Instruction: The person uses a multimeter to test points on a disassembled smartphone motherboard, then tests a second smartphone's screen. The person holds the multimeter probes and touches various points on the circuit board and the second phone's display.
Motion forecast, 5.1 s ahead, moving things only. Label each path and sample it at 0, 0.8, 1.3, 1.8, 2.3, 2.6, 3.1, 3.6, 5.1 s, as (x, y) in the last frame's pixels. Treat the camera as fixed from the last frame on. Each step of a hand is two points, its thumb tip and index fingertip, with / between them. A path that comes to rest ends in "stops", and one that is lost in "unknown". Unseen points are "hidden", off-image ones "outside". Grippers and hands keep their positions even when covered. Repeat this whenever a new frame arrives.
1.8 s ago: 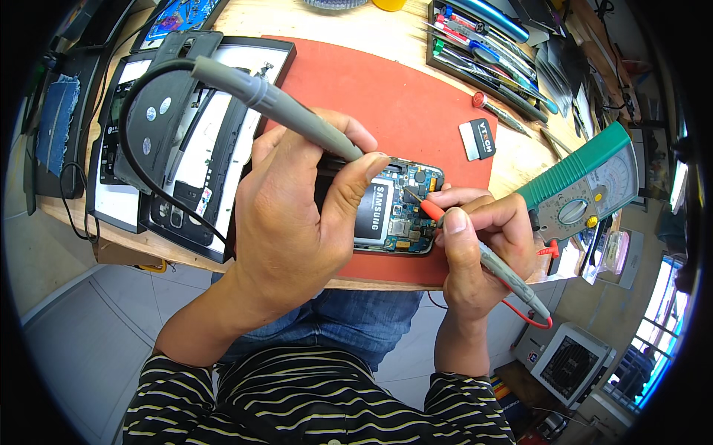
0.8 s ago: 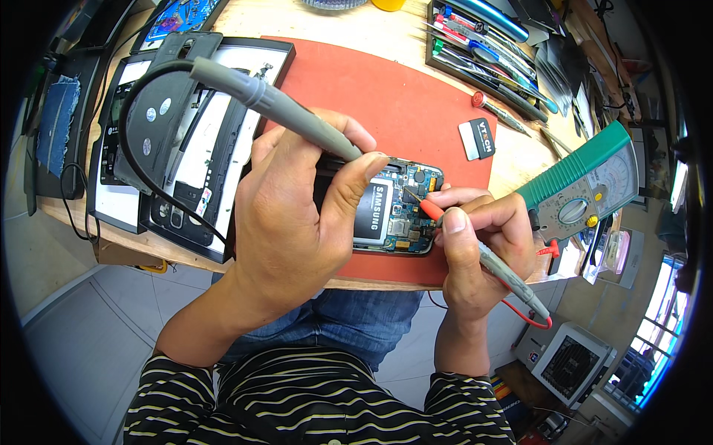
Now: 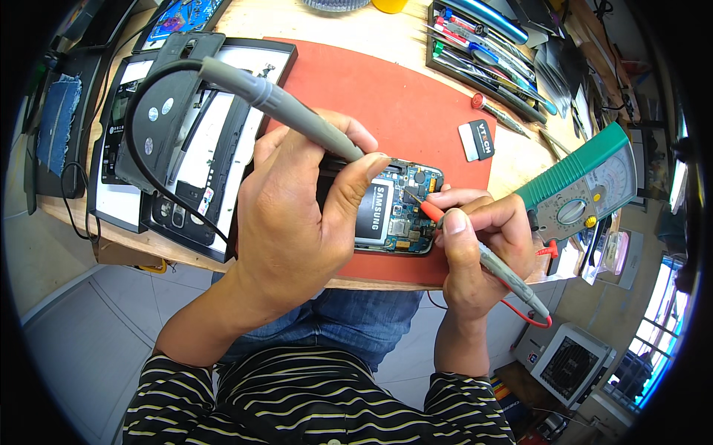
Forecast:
grey multimeter probe with black lead: (285, 109) (285, 109) (286, 109) (284, 109) (285, 109) (285, 110) (285, 109) (285, 113) (304, 94)
red-tipped multimeter probe with red lead: (487, 257) (487, 257) (488, 257) (487, 258) (488, 258) (488, 258) (486, 257) (490, 261) (600, 274)
left hand: (364, 161)/(356, 141) (365, 160)/(355, 142) (364, 161)/(356, 141) (365, 160)/(355, 142) (365, 160)/(355, 142) (365, 160)/(355, 142) (365, 160)/(355, 142) (359, 162)/(348, 145) (362, 130)/(349, 127)

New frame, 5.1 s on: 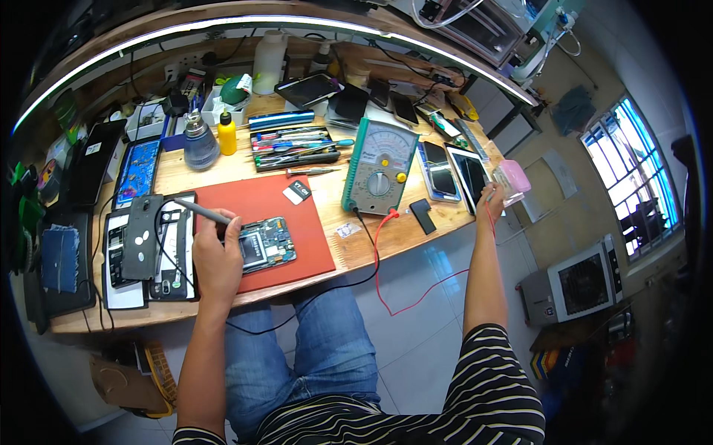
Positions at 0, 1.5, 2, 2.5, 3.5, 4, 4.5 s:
right hand: (490, 183)/(490, 184) (469, 181)/(488, 176) (470, 176)/(488, 170) (492, 161)/(493, 164) (467, 187)/(488, 178) (480, 199)/(492, 188) (496, 174)/(493, 178)

